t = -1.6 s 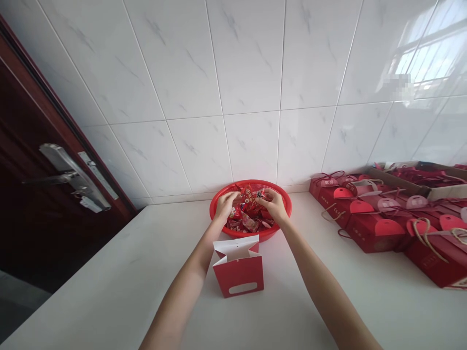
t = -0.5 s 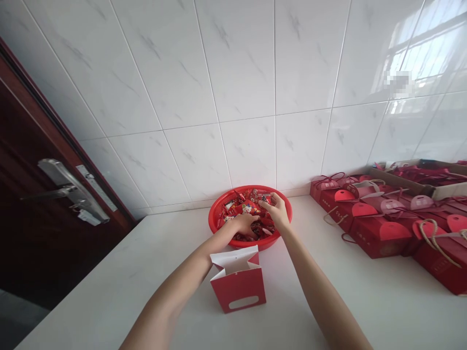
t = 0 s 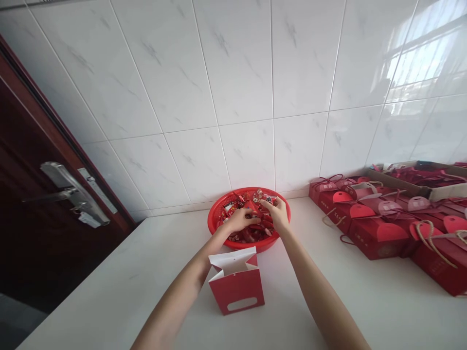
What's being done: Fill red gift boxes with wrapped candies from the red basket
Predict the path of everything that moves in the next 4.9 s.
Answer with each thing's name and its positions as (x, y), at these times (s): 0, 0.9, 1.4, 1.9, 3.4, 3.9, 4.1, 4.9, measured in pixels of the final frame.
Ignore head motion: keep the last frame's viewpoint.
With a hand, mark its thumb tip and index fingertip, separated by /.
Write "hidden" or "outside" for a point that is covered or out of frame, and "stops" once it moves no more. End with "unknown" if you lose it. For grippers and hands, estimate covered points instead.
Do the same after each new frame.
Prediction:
red paper gift bag with window: (238, 285) (238, 285) (238, 285) (238, 285) (238, 285) (238, 285) (241, 283) (247, 268)
handful of wrapped candies: (264, 200) (260, 205) (257, 210) (260, 204) (262, 204) (262, 216) (264, 217) (251, 233)
small red-orange wrapped candy: hidden hidden hidden hidden (235, 215) (232, 265) hidden hidden
left hand: (262, 221)/(259, 222) (236, 207)/(236, 201) (246, 219)/(253, 218) (247, 224)/(254, 224) (235, 212)/(235, 213) (228, 264)/(233, 263) (228, 263)/(236, 259) (243, 245)/(247, 228)
right hand: (260, 199)/(265, 201) (254, 204)/(258, 205) (255, 199)/(256, 206) (260, 199)/(264, 197) (260, 199)/(263, 197) (258, 209)/(259, 204) (255, 216)/(257, 207) (242, 236)/(245, 220)

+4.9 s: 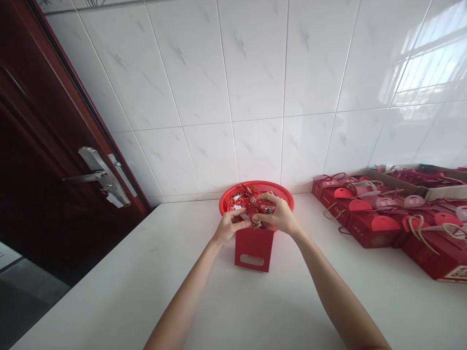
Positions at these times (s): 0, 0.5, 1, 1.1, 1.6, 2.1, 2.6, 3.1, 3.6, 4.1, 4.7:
red paper gift bag with window: (254, 245) (255, 244) (255, 245) (255, 244) (256, 243) (255, 246) (256, 245) (256, 243) (252, 240) (250, 234) (253, 238)
handful of wrapped candies: (260, 213) (257, 210) (255, 218) (265, 210) (269, 209) (253, 224) hidden hidden hidden hidden hidden
left hand: (253, 222)/(256, 211) (250, 222)/(251, 212) (249, 224)/(250, 212) (249, 223)/(249, 212) (248, 222)/(249, 212) (250, 227)/(250, 212) (250, 226)/(250, 212) (248, 220)/(249, 212) (241, 213)/(238, 203) (235, 214)/(230, 189) (240, 214)/(238, 207)
right hand: (253, 215)/(255, 202) (255, 209)/(252, 204) (254, 213)/(246, 211) (255, 206)/(251, 205) (266, 199)/(270, 198) (249, 218)/(246, 220) (253, 224)/(251, 232) (257, 216)/(253, 207) (256, 219)/(253, 197) (257, 207)/(257, 213) (258, 208)/(257, 211)

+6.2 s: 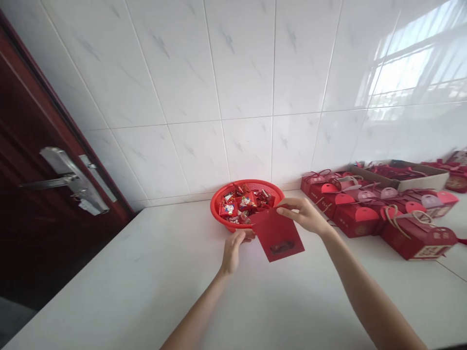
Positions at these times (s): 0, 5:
red paper gift bag with window: (277, 234) (391, 234)
left hand: (245, 231)/(254, 235) (210, 254)/(212, 254)
right hand: (278, 209)/(278, 214) (275, 254)/(271, 254)

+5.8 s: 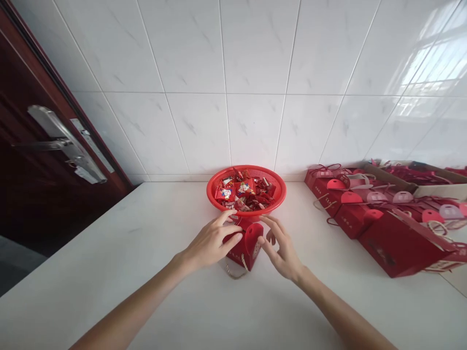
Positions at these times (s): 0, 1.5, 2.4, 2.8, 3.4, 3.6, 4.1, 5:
left hand: (240, 233)/(243, 237) (241, 243)/(236, 248) (237, 262)/(235, 225) (235, 271)/(230, 225) (224, 199)/(227, 194) (224, 188)/(224, 186) (249, 181)/(247, 174) (240, 178)/(240, 182)
right hand: (261, 237)/(258, 218) (262, 245)/(260, 226) (263, 240)/(261, 228) (262, 228)/(261, 222) (261, 186)/(258, 188) (257, 189)/(254, 190) (254, 182)/(255, 185) (264, 175)/(261, 180)

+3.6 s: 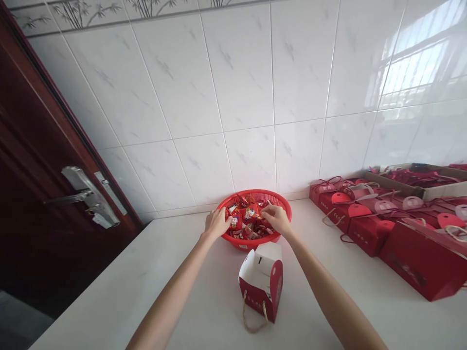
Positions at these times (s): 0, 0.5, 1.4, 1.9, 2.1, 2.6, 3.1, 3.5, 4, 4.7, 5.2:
bunch of pink and red candy packets: hidden (257, 211) (260, 209) (256, 214) (255, 207) (260, 209) (261, 209) (263, 208) (257, 210) (270, 207) (267, 213)
left hand: (231, 217)/(231, 214) (253, 207)/(251, 201) (245, 205)/(245, 209) (251, 210)/(252, 208) (247, 207)/(248, 205) (243, 221)/(248, 217) (247, 231)/(249, 229) (247, 213)/(248, 215) (250, 212)/(250, 211) (241, 221)/(239, 222) (241, 230)/(236, 225)
right hand: (262, 214)/(260, 215) (259, 208)/(260, 210) (267, 199)/(265, 205) (260, 205)/(259, 208) (256, 209)/(259, 207) (266, 204)/(271, 207) (266, 204)/(269, 205) (270, 204)/(273, 201) (256, 210)/(259, 206) (271, 202)/(276, 203) (265, 207)/(265, 206)

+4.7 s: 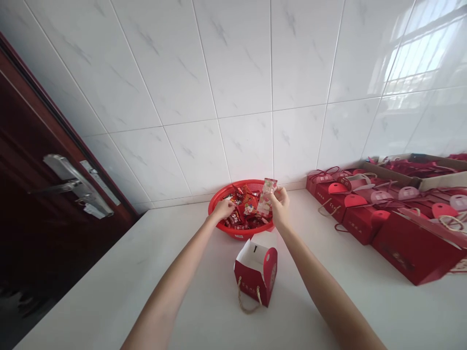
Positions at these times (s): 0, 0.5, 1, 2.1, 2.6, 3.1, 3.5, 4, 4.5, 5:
red gift box with rope handles: (256, 271) (256, 271) (256, 271) (256, 271) (258, 272) (255, 278) (254, 277) (253, 277) (253, 273) (251, 283)
bunch of pink and red candy packets: (266, 197) (262, 203) (259, 205) (267, 200) (259, 219) (252, 250) (251, 249) (254, 275) (256, 271) (252, 284)
small red and white wrapped candy: hidden (236, 212) (229, 208) (248, 247) hidden hidden hidden hidden hidden hidden
left hand: (236, 211)/(235, 212) (236, 220)/(231, 215) (236, 200)/(233, 199) (254, 226)/(257, 226) (251, 257)/(254, 255) (246, 289)/(246, 245) (248, 291)/(247, 245) (246, 293)/(242, 242) (247, 286)/(240, 243) (239, 282)/(237, 250)
right hand: (267, 192)/(272, 193) (260, 197)/(260, 196) (258, 195)/(258, 196) (266, 190)/(267, 188) (256, 221)/(256, 212) (255, 263)/(249, 259) (260, 242)/(237, 236) (257, 258)/(242, 255) (267, 263)/(271, 269) (257, 294)/(260, 295)

